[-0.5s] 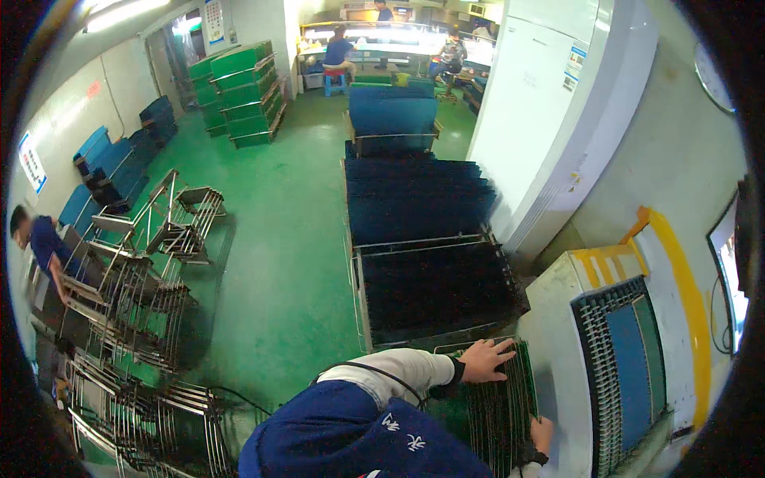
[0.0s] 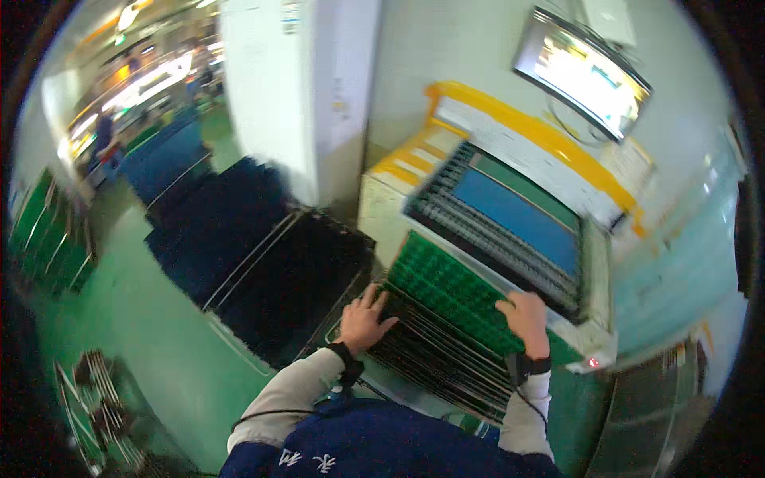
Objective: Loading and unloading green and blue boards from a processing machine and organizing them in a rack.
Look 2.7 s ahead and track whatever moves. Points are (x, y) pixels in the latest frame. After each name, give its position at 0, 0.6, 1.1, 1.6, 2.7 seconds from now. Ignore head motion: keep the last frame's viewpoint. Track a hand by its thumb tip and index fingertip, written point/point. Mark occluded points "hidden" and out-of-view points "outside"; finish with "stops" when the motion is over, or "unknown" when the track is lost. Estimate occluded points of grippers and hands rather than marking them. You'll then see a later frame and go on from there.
green circuit board: (472, 305) (549, 235) (500, 290) (507, 284) (516, 274)
right hand: (502, 306)/(515, 309) (548, 340)/(551, 327) (496, 351)/(493, 352) (497, 338)/(492, 340) (511, 322)/(506, 323)

